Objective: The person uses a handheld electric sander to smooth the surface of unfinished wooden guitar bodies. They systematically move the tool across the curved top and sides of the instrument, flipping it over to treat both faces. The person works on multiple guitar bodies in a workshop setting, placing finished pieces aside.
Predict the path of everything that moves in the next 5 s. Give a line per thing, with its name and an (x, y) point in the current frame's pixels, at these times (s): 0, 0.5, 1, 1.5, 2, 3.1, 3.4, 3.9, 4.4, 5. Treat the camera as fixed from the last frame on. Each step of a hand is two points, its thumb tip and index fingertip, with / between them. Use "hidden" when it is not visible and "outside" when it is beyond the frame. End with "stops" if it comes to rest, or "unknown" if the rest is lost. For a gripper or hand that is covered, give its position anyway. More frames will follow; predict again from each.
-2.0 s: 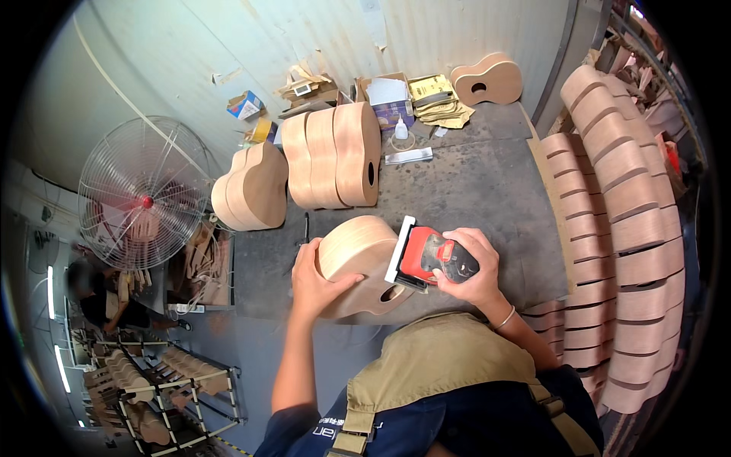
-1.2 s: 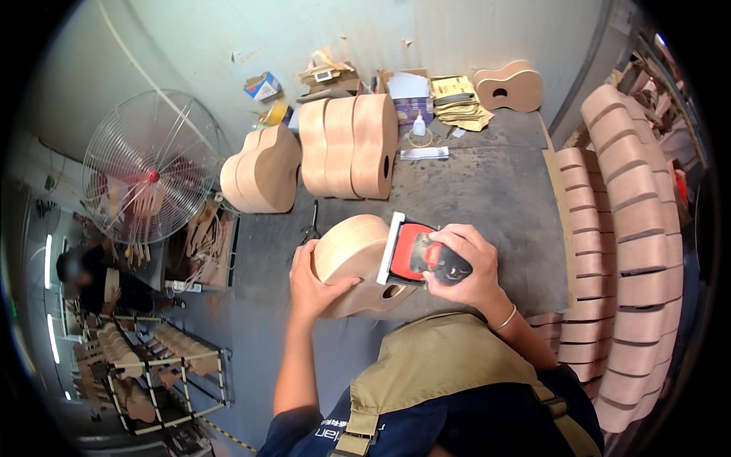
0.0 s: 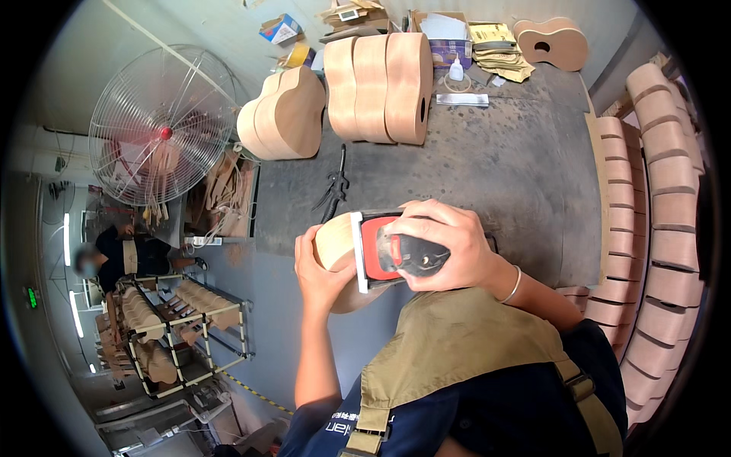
red and black electric sander: (396, 250) (394, 242) (422, 247) (419, 244) (418, 244) (448, 230) (432, 226) (400, 236) (436, 225) (442, 227)
left hand: (362, 260)/(320, 229) (363, 254)/(324, 222) (359, 258)/(314, 225) (359, 270)/(318, 233) (358, 267)/(317, 231) (329, 266)/(299, 239) (335, 260)/(304, 231) (356, 251)/(317, 215) (339, 255)/(306, 223) (325, 258)/(302, 230)
right hand: (409, 266)/(393, 228) (404, 270)/(388, 234) (431, 264)/(418, 231) (428, 256)/(410, 218) (426, 256)/(407, 220) (455, 237)/(455, 205) (439, 238)/(431, 204) (410, 250)/(398, 213) (441, 236)/(434, 203) (446, 233)/(449, 201)

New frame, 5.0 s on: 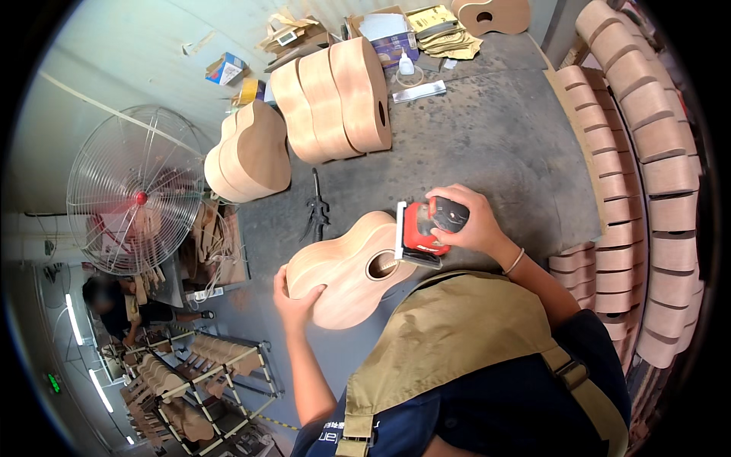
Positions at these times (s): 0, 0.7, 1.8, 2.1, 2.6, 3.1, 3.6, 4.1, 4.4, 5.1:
red and black electric sander: (429, 227) (466, 214) (482, 147) (512, 143) (536, 180) (496, 144) (420, 208) (427, 201) (444, 231) (483, 230)
unfinished wooden guitar body: (347, 271) (370, 249) (466, 221) (469, 212) (463, 209) (466, 205) (482, 204) (482, 200) (480, 198) (469, 194)
left hand: (323, 286)/(293, 265) (332, 251)/(326, 247) (432, 227)/(427, 228) (430, 225)/(426, 226) (424, 225)/(419, 226) (423, 221)/(425, 225) (420, 226)/(429, 224) stops
right hand: (436, 232)/(430, 199) (470, 220)/(473, 184) (476, 149)/(471, 119) (508, 146)/(508, 114) (533, 186)/(537, 157) (497, 144)/(493, 113) (414, 209)/(406, 175) (423, 197)/(423, 166) (439, 236)/(439, 206) (480, 234)/(483, 199)

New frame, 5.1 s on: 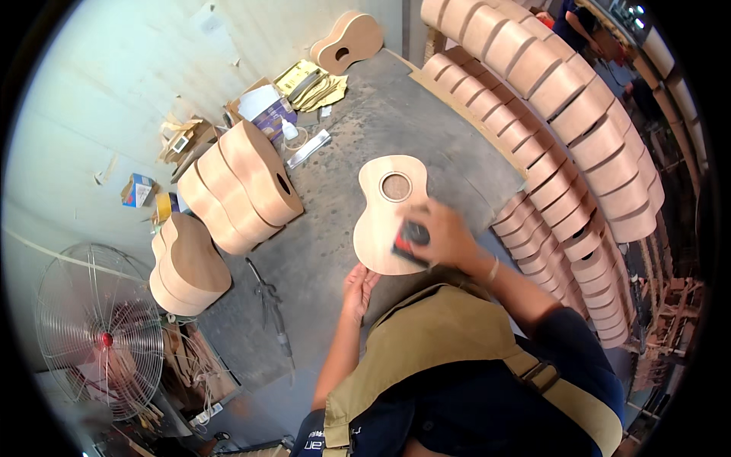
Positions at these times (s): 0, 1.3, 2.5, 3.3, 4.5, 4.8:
red and black electric sander: (413, 240) (419, 191) (474, 157) (425, 164) (470, 154) (502, 147)
unfinished wooden guitar body: (391, 217) (385, 224) (414, 205) (375, 218) (408, 213) (431, 194)
left hand: (363, 266)/(371, 258) (362, 270)/(367, 267) (430, 228)/(383, 203) (403, 243)/(349, 210) (431, 235)/(394, 187) (428, 229)/(397, 189)
right hand: (413, 244)/(400, 214) (414, 193)/(402, 167) (486, 155)/(462, 123) (426, 168)/(395, 139) (469, 160)/(448, 123) (505, 141)/(499, 107)

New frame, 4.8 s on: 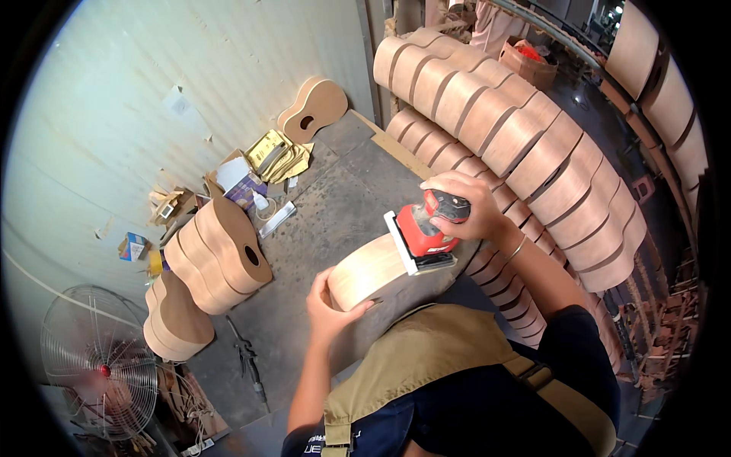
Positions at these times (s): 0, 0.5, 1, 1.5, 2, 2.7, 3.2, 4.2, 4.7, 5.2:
red and black electric sander: (426, 230) (398, 238) (374, 254) (467, 245) (437, 244) (390, 264) (383, 264) (408, 254) (397, 263) (378, 266)
unfinished wooden guitar body: (372, 271) (363, 278) (355, 282) (374, 257) (369, 284) (355, 289) (352, 294) (347, 305) (332, 314) (352, 295)
left hand: (370, 303)/(341, 268) (375, 294)/(344, 266) (381, 286)/(353, 258) (369, 300)/(336, 274) (358, 316)/(328, 286) (364, 308)/(330, 276) (364, 314)/(324, 283) (341, 339)/(297, 320) (325, 349)/(283, 332) (361, 318)/(323, 293)
right hand: (432, 220)/(421, 188) (405, 240)/(383, 207) (369, 258)/(345, 227) (472, 240)/(466, 210) (446, 244)/(436, 208) (391, 268)/(372, 246) (389, 270)/(365, 247) (418, 251)/(404, 228) (411, 269)/(400, 243) (388, 276)/(354, 247)

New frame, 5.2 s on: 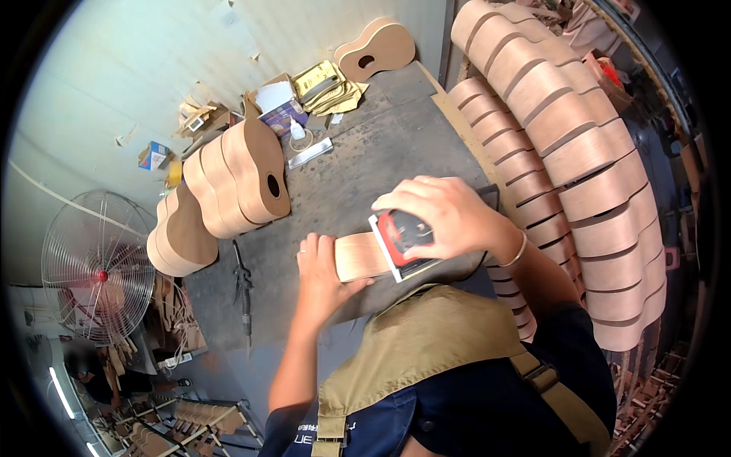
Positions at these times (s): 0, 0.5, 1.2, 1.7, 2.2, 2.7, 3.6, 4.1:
red and black electric sander: (404, 239) (424, 253) (493, 251) (439, 201) (411, 195) (430, 176) (409, 184) (420, 169)
unfinished wooden guitar body: (368, 256) (338, 271) (393, 216) (404, 236) (400, 237) (402, 232) (397, 237) (404, 226)
left hand: (369, 282)/(337, 246) (316, 303)/(282, 277) (364, 250)/(352, 189) (403, 276)/(396, 235) (408, 273)/(414, 241) (407, 270)/(411, 240) (397, 267)/(402, 256) (404, 267)/(408, 253)
right hand: (412, 252)/(386, 210) (428, 264)/(435, 233) (495, 258)/(517, 237) (441, 207)/(456, 164) (411, 215)/(406, 168) (421, 201)/(409, 158) (411, 186)/(392, 148) (419, 160)/(408, 132)

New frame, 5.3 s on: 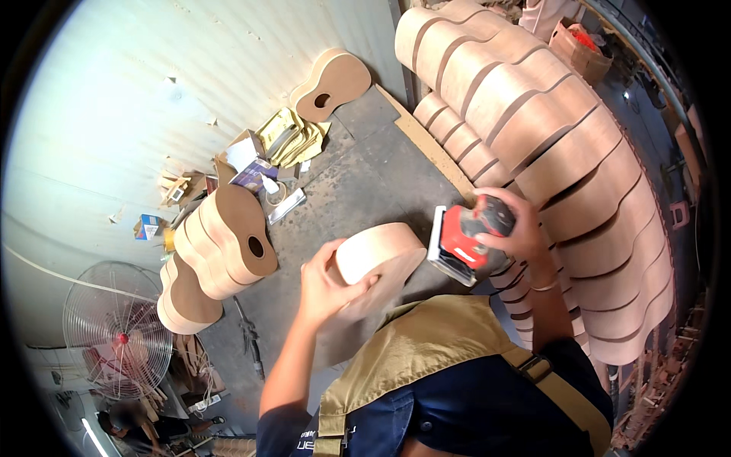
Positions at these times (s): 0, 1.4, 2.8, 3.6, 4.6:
red and black electric sander: (469, 236) (341, 317) (326, 323) (319, 325) (293, 326)
unfinished wooden guitar body: (378, 265) (338, 303) (320, 306) (294, 322) (281, 331)
left hand: (373, 280)/(351, 243) (343, 328)/(325, 288) (327, 327)/(307, 290) (306, 338)/(273, 310) (302, 345)/(264, 317)
right hand: (479, 238)/(477, 195) (360, 317)/(314, 300) (338, 329)/(300, 301) (333, 327)/(302, 313) (304, 336)/(279, 315)

